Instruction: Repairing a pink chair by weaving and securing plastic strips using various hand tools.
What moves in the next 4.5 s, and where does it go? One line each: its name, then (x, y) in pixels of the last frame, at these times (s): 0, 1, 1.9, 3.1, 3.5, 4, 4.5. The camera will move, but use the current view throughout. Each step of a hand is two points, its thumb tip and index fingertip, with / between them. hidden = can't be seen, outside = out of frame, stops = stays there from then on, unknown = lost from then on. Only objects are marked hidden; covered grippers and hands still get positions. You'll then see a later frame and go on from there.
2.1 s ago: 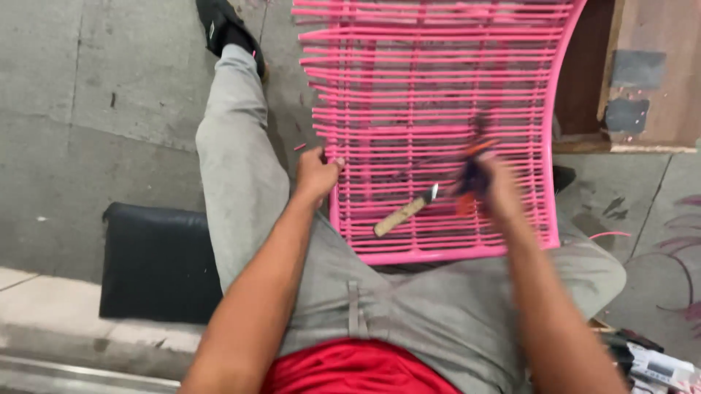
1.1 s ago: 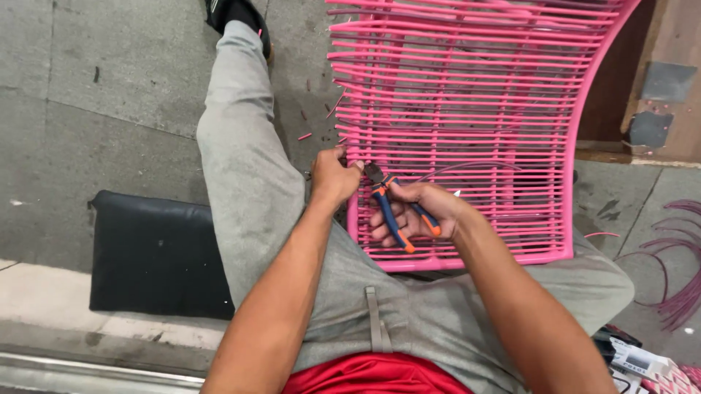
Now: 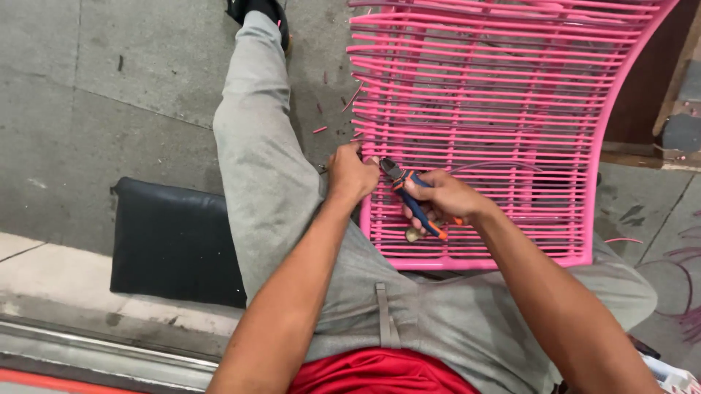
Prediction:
blue and orange cutting pliers: (415, 193) (409, 196) (412, 192) (399, 198) (407, 195) (505, 170) (542, 141)
pink woven chair: (482, 134) (483, 126) (478, 116) (477, 118) (479, 115) (481, 127) (489, 136)
left hand: (373, 156)/(363, 141) (375, 154)/(369, 147) (376, 153)/(373, 149) (378, 135)/(363, 138) (381, 148)/(364, 138) (366, 138)/(367, 142) (391, 172)/(393, 159)
right hand: (406, 184)/(407, 200) (405, 181)/(392, 200) (415, 173)/(402, 196) (411, 173)/(388, 196) (420, 181)/(395, 200) (550, 163)/(490, 158) (531, 148)/(562, 127)

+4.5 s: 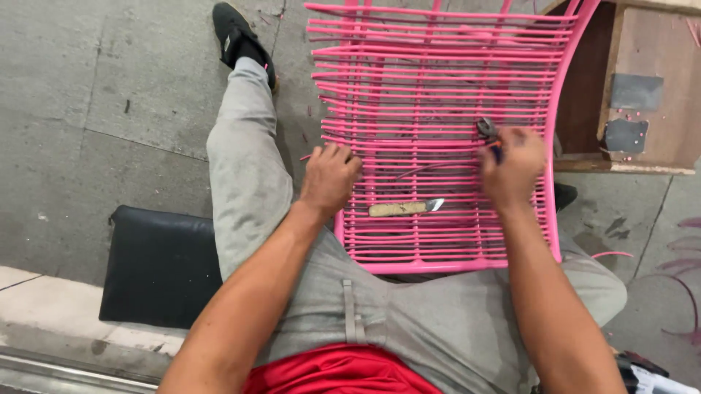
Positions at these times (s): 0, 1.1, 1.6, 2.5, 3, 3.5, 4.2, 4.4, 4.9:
yellow pneumatic staple gun: hidden hidden hidden outside outside (489, 315) (366, 189) (366, 190) (353, 192)
pink woven chair: (440, 137) (440, 133) (436, 134) (444, 138) (444, 140) (426, 136) (409, 127) stops
left hand: (358, 174)/(358, 161) (334, 157)/(334, 159) (341, 164)/(337, 163) (347, 170)/(339, 168) (349, 170)/(343, 165) (345, 165)/(343, 160) (337, 165)/(337, 161) stops
right hand: (485, 149)/(507, 127) (363, 173)/(354, 166) (360, 171)/(351, 164) (680, 376)/(680, 372) unknown

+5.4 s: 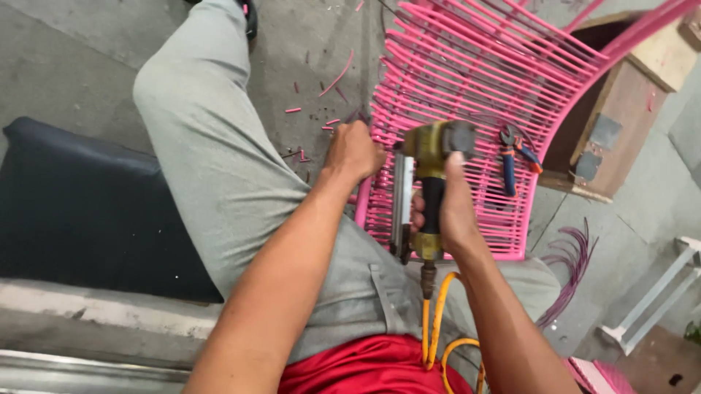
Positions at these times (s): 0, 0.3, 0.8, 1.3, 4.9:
yellow pneumatic staple gun: (428, 186) (427, 187) (419, 186) (410, 180) hidden
pink woven chair: (466, 126) (465, 125) (463, 126) (460, 124) (432, 100)
left hand: (374, 145)/(365, 141) (374, 148)/(365, 143) (371, 147)/(365, 143) (373, 144)/(365, 141) (379, 113)/(367, 110)
right hand: (456, 155)/(415, 182) (462, 155)/(418, 186) (449, 155)/(408, 180) (428, 150)/(401, 188) (606, 294)/(604, 281)

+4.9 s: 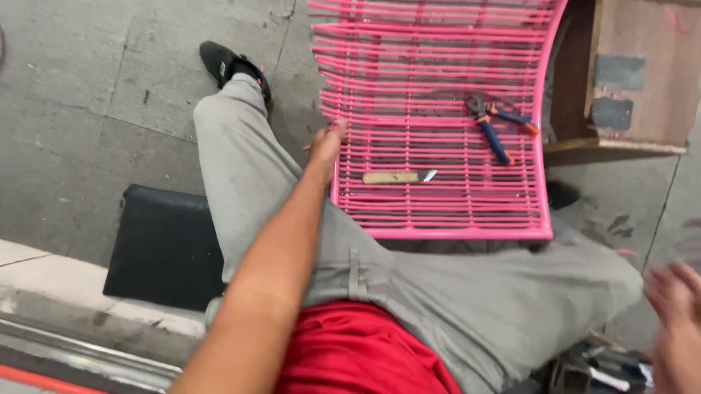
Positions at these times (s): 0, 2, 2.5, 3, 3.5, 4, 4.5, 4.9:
pink woven chair: (436, 112) (419, 126) (418, 122) (426, 108) stops
right hand: (675, 282)/(675, 267) (529, 215)/(530, 213) (517, 213)/(522, 212) (519, 204)/(524, 205) (512, 211)/(523, 212) (517, 213)/(527, 217) stops

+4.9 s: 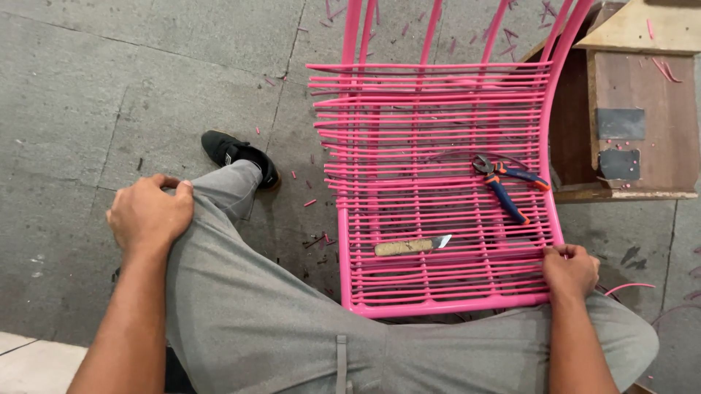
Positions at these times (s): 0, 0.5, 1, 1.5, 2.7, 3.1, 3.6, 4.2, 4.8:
blue and orange cutting pliers: (504, 183) (504, 183) (504, 183) (505, 205) (379, 253) (378, 251) (374, 249) (378, 255) (376, 254)
pink woven chair: (440, 175) (440, 175) (440, 175) (440, 175) (418, 184) (414, 185) (417, 184) stops
left hand: (187, 186)/(175, 183) (190, 189)/(180, 189) (190, 165)/(183, 160) (331, 231)/(329, 227) (339, 227)/(338, 232) (339, 229)/(339, 232) stops
right hand: (547, 250)/(560, 252) (550, 249)/(562, 252) (546, 232)/(562, 227) (498, 225)/(524, 212) (373, 254)/(374, 258) (372, 249)/(371, 260) (364, 238)/(363, 251) (369, 254)/(367, 261) (367, 247)/(364, 260)

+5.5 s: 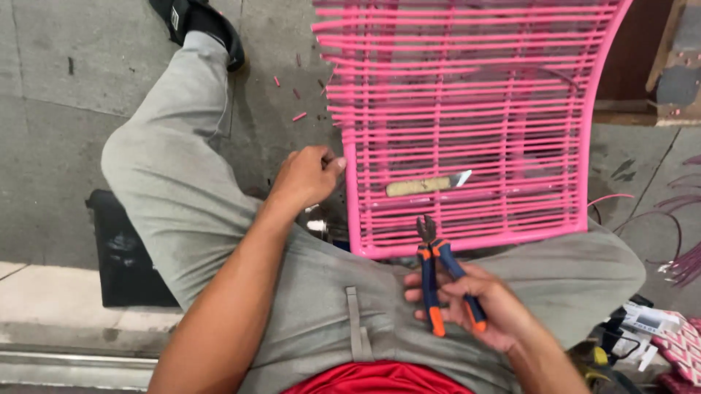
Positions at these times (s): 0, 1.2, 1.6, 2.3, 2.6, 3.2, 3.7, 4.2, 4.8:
blue and orange cutting pliers: (440, 271) (428, 287) (416, 279) (409, 259) (405, 258) (411, 270) (406, 268) (407, 274) (425, 285)
pink woven chair: (467, 118) (476, 127) (478, 129) (476, 123) (478, 121) (487, 118) (479, 120) (480, 126) (470, 128)
left hand: (342, 162)/(332, 161) (366, 199)/(361, 195) (370, 200)/(363, 191) (360, 195)/(353, 188) (365, 224)/(373, 222) (353, 180)/(363, 172) (349, 168)/(358, 168) (354, 171)/(365, 167) (351, 199)/(347, 191)
right hand: (447, 287)/(419, 266) (431, 315)/(414, 286) (415, 299)/(401, 281) (398, 249)/(401, 265) (388, 241)/(397, 258) (392, 266)/(395, 270) (384, 252)/(389, 267) (387, 272)/(405, 289) (410, 291)/(413, 292)

